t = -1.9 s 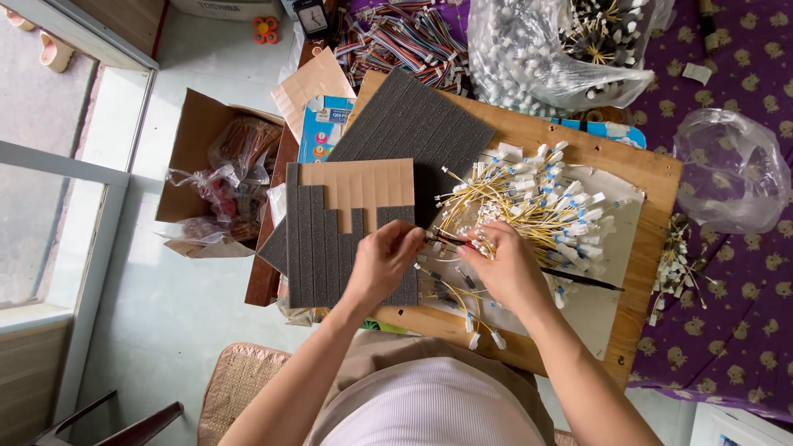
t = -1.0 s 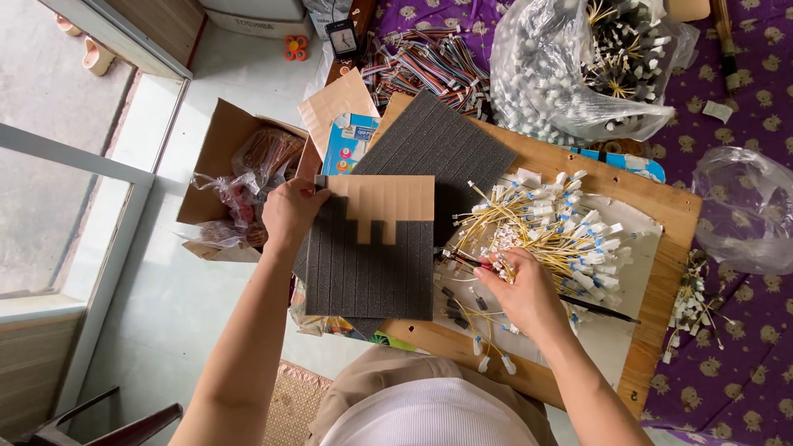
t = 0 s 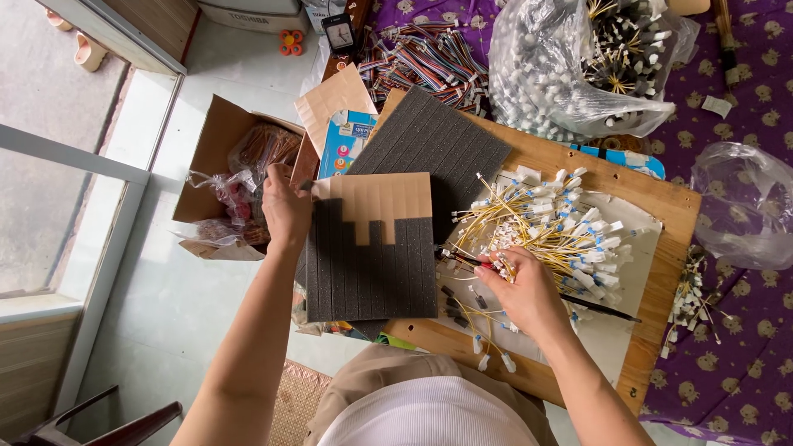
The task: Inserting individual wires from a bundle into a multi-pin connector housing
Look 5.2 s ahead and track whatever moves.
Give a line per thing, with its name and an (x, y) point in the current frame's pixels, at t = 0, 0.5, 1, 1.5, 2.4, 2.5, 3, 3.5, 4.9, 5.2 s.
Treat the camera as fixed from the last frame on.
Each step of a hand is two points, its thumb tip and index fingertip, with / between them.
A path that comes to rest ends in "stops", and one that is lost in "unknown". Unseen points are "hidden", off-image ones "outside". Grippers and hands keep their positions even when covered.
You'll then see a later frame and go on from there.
small bundle of yellow wires with white connectors: (503, 265) (510, 268) (512, 268) (509, 268) (507, 267) (507, 268) (507, 267) (515, 267) (524, 280) (565, 270)
small grey foam pad: (305, 186) (361, 208) (468, 275) (462, 274) (463, 275) (463, 275) (467, 272) (471, 266) (476, 290) hidden
single yellow wire with white connector: hidden hidden hidden hidden hidden hidden (481, 273) (484, 274) (486, 290) (480, 312)
left hand: (297, 190)/(284, 172) (357, 212)/(368, 209) (468, 278)/(444, 238) (464, 270)/(438, 234) (464, 271)/(441, 237) (464, 272)/(441, 238) (468, 266)/(443, 239) (448, 263)/(442, 280) (477, 299)/(473, 248) (456, 303)/(457, 293)
right hand: (480, 272)/(485, 261) (484, 270)/(485, 260) (478, 272)/(478, 257) (475, 267)/(479, 263) (475, 267)/(478, 260) (475, 268)/(478, 261) (476, 269)/(479, 263) (485, 265)/(487, 270) (480, 291)/(482, 297) (534, 254)/(519, 251)

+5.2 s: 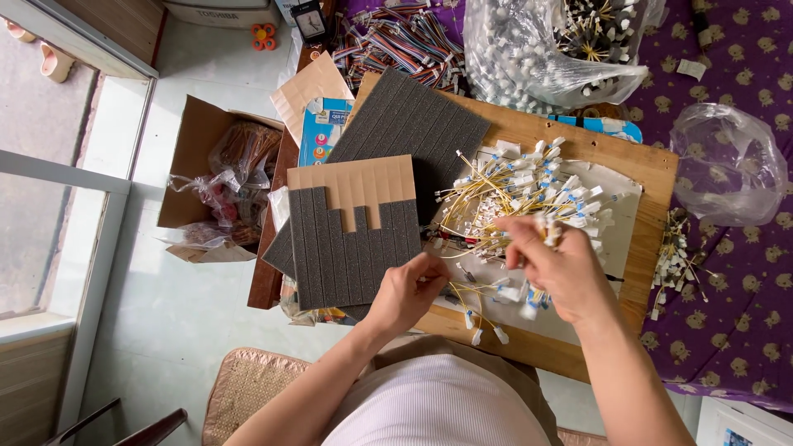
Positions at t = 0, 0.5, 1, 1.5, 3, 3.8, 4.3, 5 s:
small bundle of yellow wires with white connectors: (545, 238) (493, 253) (484, 238) (490, 243) (497, 238) (517, 241) (520, 252) (516, 249)
left hand: (444, 282)/(444, 272) (456, 246)/(458, 242) (411, 226)/(415, 237) (314, 218)/(310, 185) (445, 258)/(445, 258) (421, 217)/(465, 250) (460, 258)/(455, 229) (454, 265)/(449, 239)
right hand: (514, 224)/(500, 224) (460, 265)/(450, 267) (463, 245)/(462, 233) (468, 247)/(465, 241) (463, 248)/(462, 240) (469, 250)/(469, 244) (467, 254)/(468, 250) (469, 259)/(469, 272)

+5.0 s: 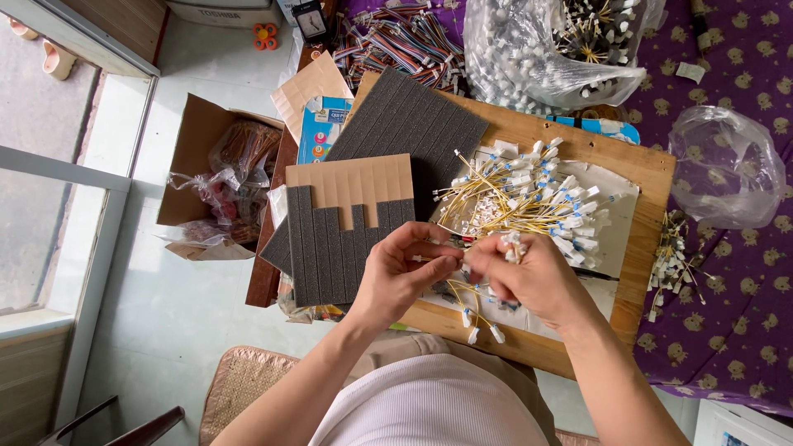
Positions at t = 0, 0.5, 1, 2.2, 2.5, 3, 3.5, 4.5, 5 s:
small bundle of yellow wires with white connectors: (514, 248) (493, 251) (486, 231) (495, 239) (494, 236) (494, 235) (504, 240) (501, 270) (512, 251)
small grey foam pad: hidden hidden hidden (379, 230) (453, 247) (454, 247) (454, 234) (448, 256) (456, 256)
single yellow wire with white connector: hidden hidden (450, 236) (453, 239) (455, 238) (455, 238) (453, 246) (448, 260) (458, 257)
left hand: (453, 264)/(448, 238) (480, 262)/(470, 253) (429, 218)/(424, 236) (403, 246)/(393, 231) (451, 255)/(447, 257) (454, 242)/(450, 253) (412, 210)/(454, 239) (444, 244)/(447, 236) (466, 276)/(464, 213)
right hand: (467, 257)/(468, 271) (454, 279)/(453, 217) (455, 235)/(454, 232) (465, 248)/(465, 244) (461, 245)/(462, 241) (461, 244)/(462, 243) (462, 253)/(464, 253) (460, 263)/(458, 266) (464, 259)/(469, 265)

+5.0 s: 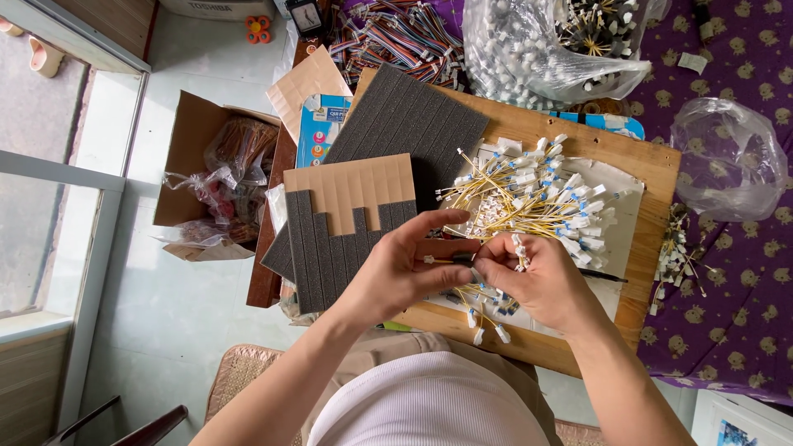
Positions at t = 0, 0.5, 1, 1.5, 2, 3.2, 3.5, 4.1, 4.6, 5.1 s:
small bundle of yellow wires with white connectors: (520, 254) (527, 244) (519, 245) (480, 252) (475, 236) (488, 241) (488, 242) (489, 240) (498, 238) (512, 244)
small grey foam pad: hidden hidden hidden hidden hidden hidden (359, 224) (457, 247) stops
single yellow wire with white connector: hidden hidden hidden hidden (447, 236) (457, 241) (462, 241) (462, 239) (463, 234) (463, 246)
left hand: (476, 283)/(472, 217) (460, 270)/(453, 270) (472, 271)/(457, 258) (470, 245)/(462, 239) (426, 218)/(425, 230) (322, 246)/(313, 229) (361, 237)/(347, 233) (455, 252)/(452, 257) (449, 241)/(461, 272) (467, 267)/(464, 234)
right hand: (472, 263)/(476, 268) (494, 243)/(479, 233) (506, 231)/(494, 198) (456, 261)/(452, 269) (447, 242)/(451, 235) (466, 243)/(474, 242) (469, 247)/(469, 249) (466, 243)/(467, 244) (476, 245)/(478, 249) (478, 258)/(480, 257)

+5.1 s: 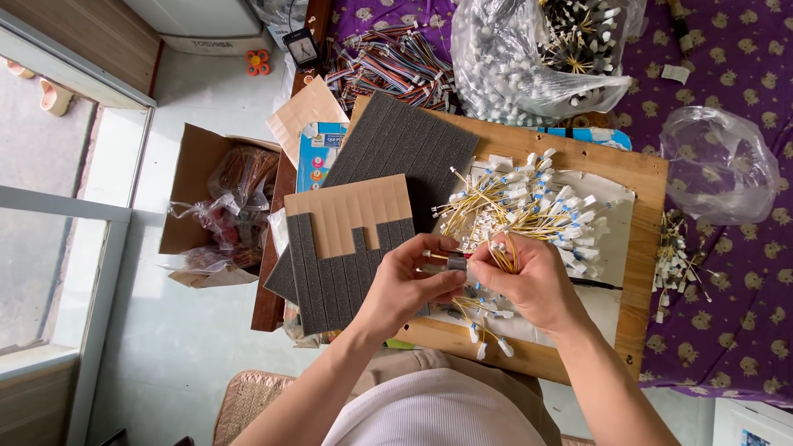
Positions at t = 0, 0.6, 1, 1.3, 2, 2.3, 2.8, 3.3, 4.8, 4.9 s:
small bundle of yellow wires with white connectors: (503, 255) (504, 252) (510, 250) (497, 253) (461, 247) (457, 249) (475, 250) (488, 250) (509, 256) (514, 256)
small grey foam pad: hidden hidden hidden hidden hidden hidden (304, 237) (304, 237) (454, 258) (461, 270)
single yellow wire with white connector: (457, 259) (458, 266) (462, 269) (456, 302) hidden hidden hidden hidden hidden hidden
single yellow wire with white connector: hidden hidden hidden hidden hidden hidden hidden (457, 255) (457, 271) (465, 269)
left hand: (462, 279)/(458, 248) (464, 284)/(459, 226) (448, 273)/(443, 258) (435, 287)/(433, 277) (314, 242)/(324, 214) (312, 245)/(310, 222) (309, 250)/(311, 224) (315, 246)/(293, 234) (420, 239)/(462, 260) (455, 274)/(460, 263)
right hand: (472, 270)/(474, 269) (472, 265)/(478, 272) (475, 253)/(465, 259) (464, 247)/(454, 256) (450, 256)/(447, 263) (452, 250)/(453, 258) (461, 258)/(457, 251) (467, 262)/(462, 254) (473, 274)/(475, 275) (475, 268)/(477, 271)

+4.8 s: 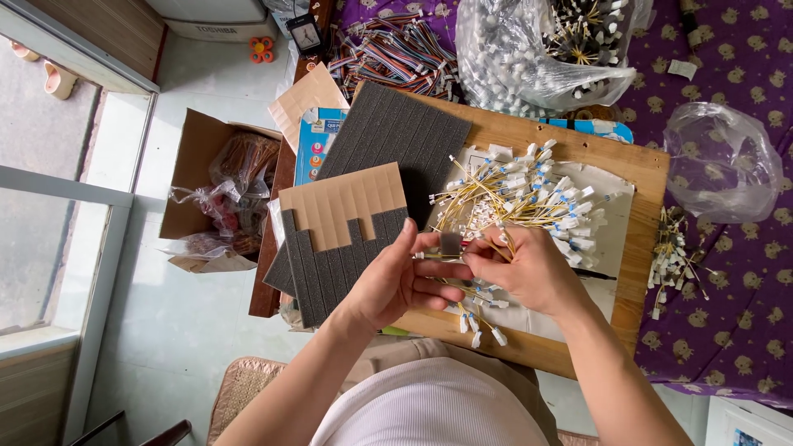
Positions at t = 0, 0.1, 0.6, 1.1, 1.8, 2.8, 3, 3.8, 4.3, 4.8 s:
small bundle of yellow wires with white connectors: (504, 243) (509, 242) (500, 255) (510, 246) (508, 238) (471, 246) (478, 242) (479, 243) (495, 240) (507, 253)
small grey foam pad: hidden hidden hidden hidden hidden (384, 226) (444, 250) stops
left hand: (416, 223)/(457, 246) (450, 258)/(455, 248) (411, 226)/(432, 206) (452, 267)/(444, 217) (312, 257)/(309, 227) (377, 231)/(374, 225) (438, 259)/(434, 259) (449, 246)/(441, 260) (441, 248)/(459, 273) (457, 261)/(449, 224)
right hand: (468, 260)/(470, 261) (470, 254)/(471, 257) (463, 260)/(463, 262) (462, 259)/(465, 274) (475, 242)/(464, 239) (449, 246)/(448, 239) (459, 248)/(457, 241) (466, 251)/(459, 238) (468, 242)/(468, 242) (467, 253)/(466, 254)

